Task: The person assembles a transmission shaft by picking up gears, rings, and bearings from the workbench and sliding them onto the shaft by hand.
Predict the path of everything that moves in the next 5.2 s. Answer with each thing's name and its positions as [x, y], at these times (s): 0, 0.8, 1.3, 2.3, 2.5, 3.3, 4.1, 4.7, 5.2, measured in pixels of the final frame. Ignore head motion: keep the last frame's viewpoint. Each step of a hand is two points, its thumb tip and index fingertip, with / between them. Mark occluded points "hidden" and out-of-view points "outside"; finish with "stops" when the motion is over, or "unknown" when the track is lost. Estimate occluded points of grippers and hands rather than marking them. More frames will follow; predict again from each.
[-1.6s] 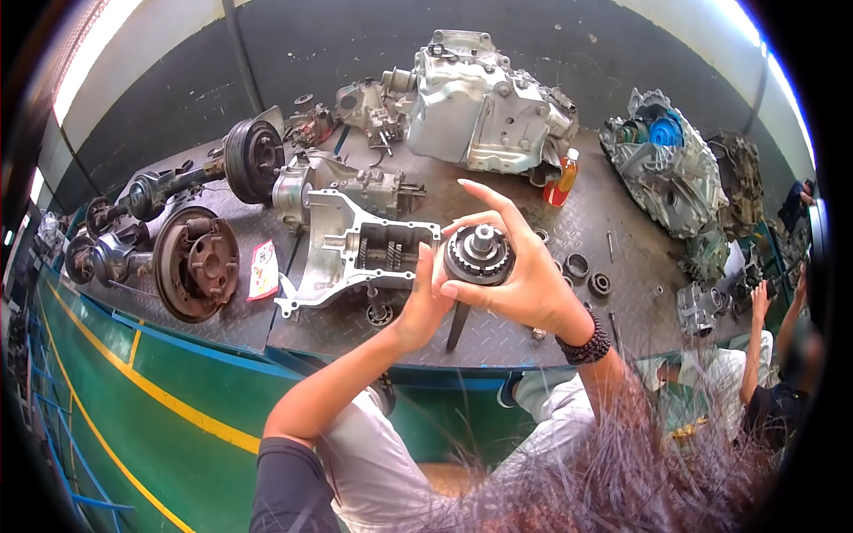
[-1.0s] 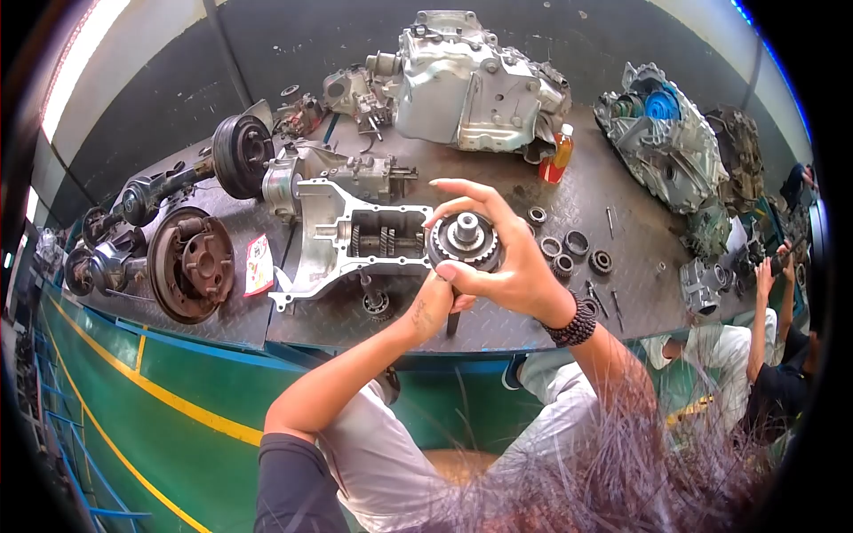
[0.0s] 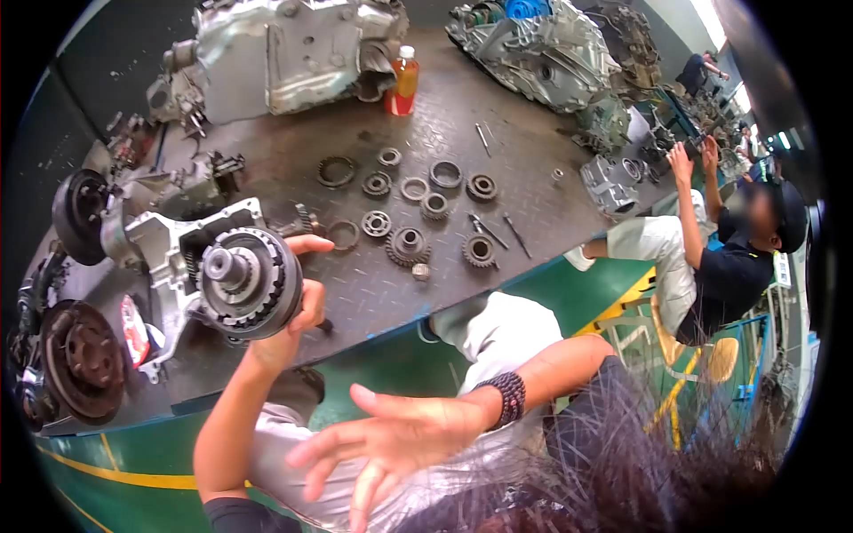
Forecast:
long splined main shaft with gears: [248, 282] [238, 279] [318, 229] [272, 237] [277, 234] [272, 244] [271, 250] [256, 256] [258, 256]
short input shaft with bearing: [228, 330] [228, 330] [228, 330] [230, 327] [232, 326] [138, 182] [219, 187] [194, 203] [198, 203]
left hand: [285, 270]/[325, 246] [292, 252]/[318, 251] [275, 255]/[291, 215] [228, 319]/[217, 311] [231, 316]/[229, 309] [89, 76]/[150, 13] [147, 174]/[258, 136] [244, 268]/[155, 192] [257, 272]/[154, 186]
right hand: [355, 371]/[287, 446] [452, 257]/[344, 298] [310, 311]/[304, 286] [281, 303]/[276, 294] [286, 299]/[283, 291] [284, 297]/[285, 290] [286, 298]/[282, 276] [277, 302]/[271, 279] [280, 307]/[274, 283]

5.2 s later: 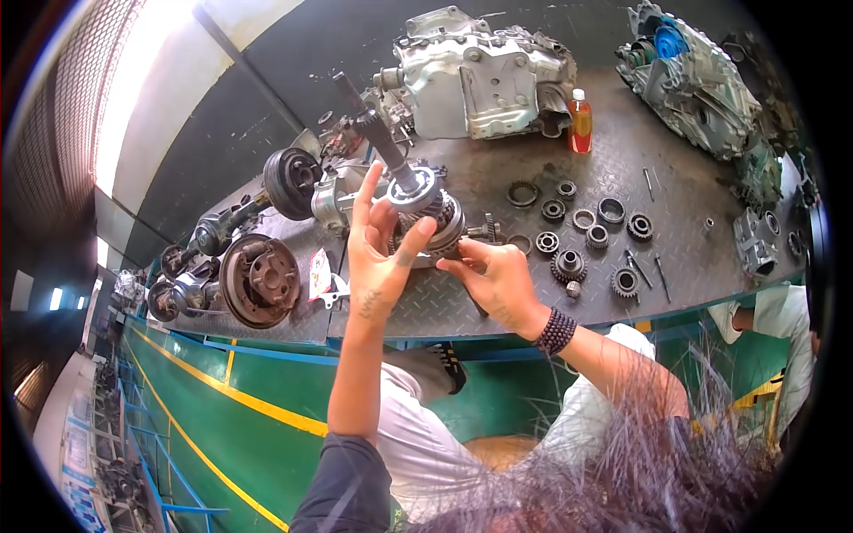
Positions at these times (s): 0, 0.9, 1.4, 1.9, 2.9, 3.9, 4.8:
long splined main shaft with gears: [441, 228] [442, 226] [435, 225] [433, 228] [435, 237] [508, 263] [498, 239]
short input shaft with bearing: [409, 183] [415, 181] [413, 184] [409, 183] [409, 206] [408, 280] hidden
left hand: [437, 223]/[381, 168] [412, 226]/[411, 177] [342, 171]/[376, 133] [369, 136]/[435, 158] [398, 171]/[437, 136] [428, 239]/[403, 203] [519, 275]/[502, 251]
right hand: [447, 263]/[448, 249] [455, 261]/[455, 248] [451, 264]/[452, 241] [454, 264]/[455, 238] [435, 267]/[453, 276] [574, 260]/[580, 248] [481, 231]/[488, 228]

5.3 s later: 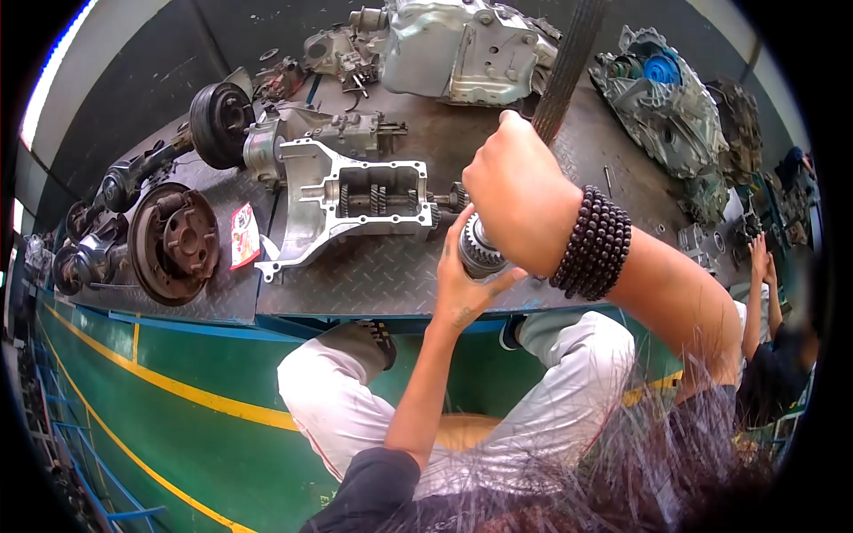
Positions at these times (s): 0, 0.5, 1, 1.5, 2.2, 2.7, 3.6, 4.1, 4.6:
long splined main shaft with gears: [493, 224] [496, 147] [452, 140] [416, 237] [414, 232] [433, 230] [475, 209] [476, 201] [470, 211]
large helical gear: [540, 249] [540, 249] [540, 249] [540, 249] [541, 250] [554, 228] [559, 93] [571, 84] [533, 230]
left hand: [522, 271]/[470, 212] [502, 272]/[461, 219] [497, 276]/[469, 232] [487, 271]/[467, 241] [484, 269]/[464, 237] [489, 268]/[464, 238] [506, 259]/[486, 233] [505, 260]/[485, 234] [504, 262]/[479, 230]
right hand: [509, 217]/[518, 209] [470, 250]/[481, 230] [458, 242]/[464, 230] [590, 117]/[571, 142] [536, 270]/[543, 214] [549, 247]/[542, 223] [576, 59]/[526, 79] [597, 34]/[513, 67] [520, 244]/[528, 212]

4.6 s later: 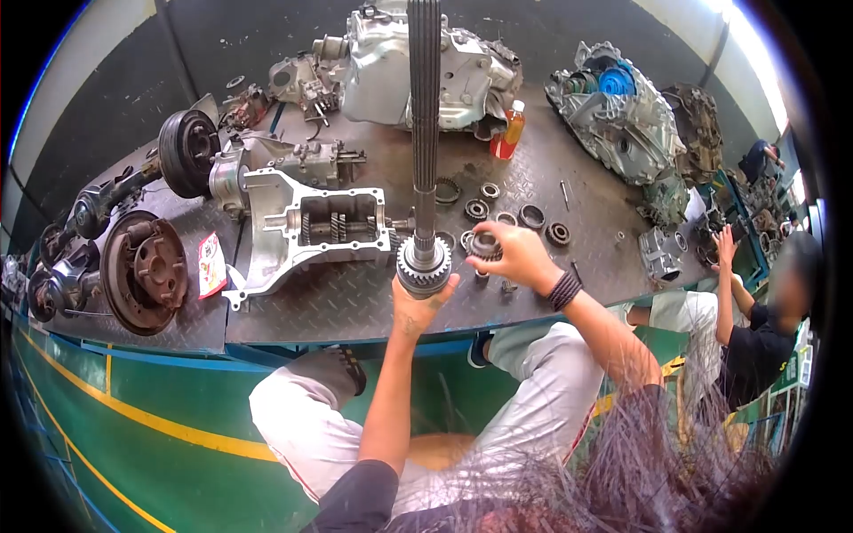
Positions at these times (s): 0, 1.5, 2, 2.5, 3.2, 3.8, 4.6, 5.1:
large helical gear: [485, 247] [502, 264] [507, 257] stops
needle roller bearing cage: hidden hidden hidden hidden hidden [521, 266] [508, 80] [453, 188]
small metal sleeve: hidden hidden [506, 250] [457, 264] stops
small cylindrical roller bearing: [508, 285] [508, 285] [508, 285] [498, 279] [484, 270] stops
right hand: [474, 261]/[480, 230] [494, 290]/[500, 280] [487, 257]/[495, 255] [468, 279]/[465, 265] [489, 271]/[483, 267] [514, 282]/[512, 275] [543, 61]/[511, 22] [451, 37]/outside

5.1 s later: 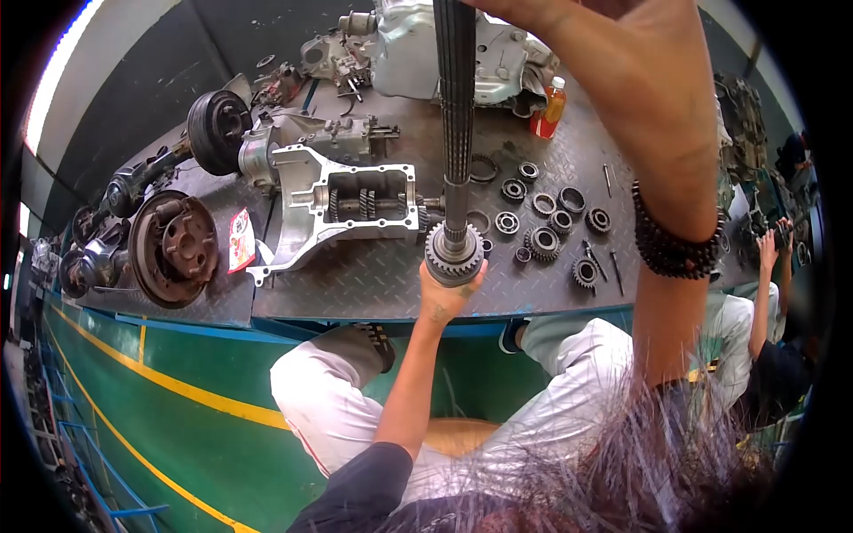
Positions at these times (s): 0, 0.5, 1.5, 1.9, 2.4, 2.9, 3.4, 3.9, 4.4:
long splined main shaft with gears: [456, 221] [449, 216] [459, 224] [446, 217] [453, 215] [472, 218] [463, 217] [492, 228] [473, 222]
large helical gear: [541, 243] [541, 243] [541, 243] [539, 241] [541, 240] [570, 174] outside outside [442, 200]
needle roller bearing cage: [465, 167] [445, 226] [458, 242] [448, 237] [452, 234] [467, 235] [460, 234] [482, 244] [469, 236]
left hand: [487, 265]/[469, 243] [479, 259]/[458, 230] [486, 264]/[470, 242] [481, 263]/[466, 244] [483, 261]/[469, 245] [489, 265]/[471, 238] [487, 265]/[468, 237] [494, 281]/[476, 240] [488, 271]/[469, 233]
right hand: outside [442, 248]/[420, 161] [543, 206]/[536, 180] [545, 266]/[533, 224] [543, 263]/[534, 224] [593, 171]/[566, 145] outside [549, 28]/outside [465, 241]/[460, 71]

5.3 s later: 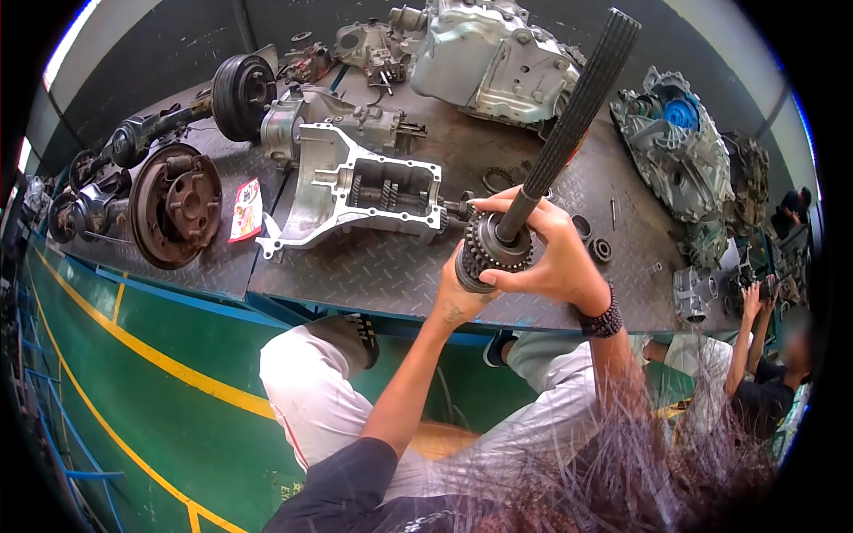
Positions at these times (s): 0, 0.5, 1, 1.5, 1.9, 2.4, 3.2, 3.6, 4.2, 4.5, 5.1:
long splined main shaft with gears: [509, 227] [510, 232] [507, 226] [493, 232] [479, 225] [477, 231] [487, 231] [496, 223] [486, 227] [494, 231] [502, 232]
large helical gear: [500, 243] [498, 248] [494, 242] [486, 250] [481, 251] [478, 255] [483, 254] [488, 244] [483, 247] [488, 251] [495, 252]
thin metal synchronizer ring: hidden hidden hidden hidden [514, 230] [527, 211] [628, 135] [520, 226] [530, 229] [547, 233] [535, 235]
left hand: [513, 278]/[494, 234] [512, 284]/[493, 235] [511, 274]/[492, 229] [504, 277]/[494, 250] [507, 279]/[490, 243] [503, 282]/[488, 248] [502, 279]/[493, 253] [508, 271]/[497, 230] [505, 275]/[494, 236] [507, 277]/[498, 237] [513, 277]/[503, 237]
right hand: [486, 278]/[484, 209] [504, 285]/[473, 188] [484, 283]/[523, 201] [607, 221]/[538, 228] [491, 240]/[493, 217] [509, 205]/[507, 208] [533, 175]/[538, 59] [494, 265]/[491, 187] [498, 259]/[493, 207] [512, 262]/[498, 195] [509, 274]/[480, 201]

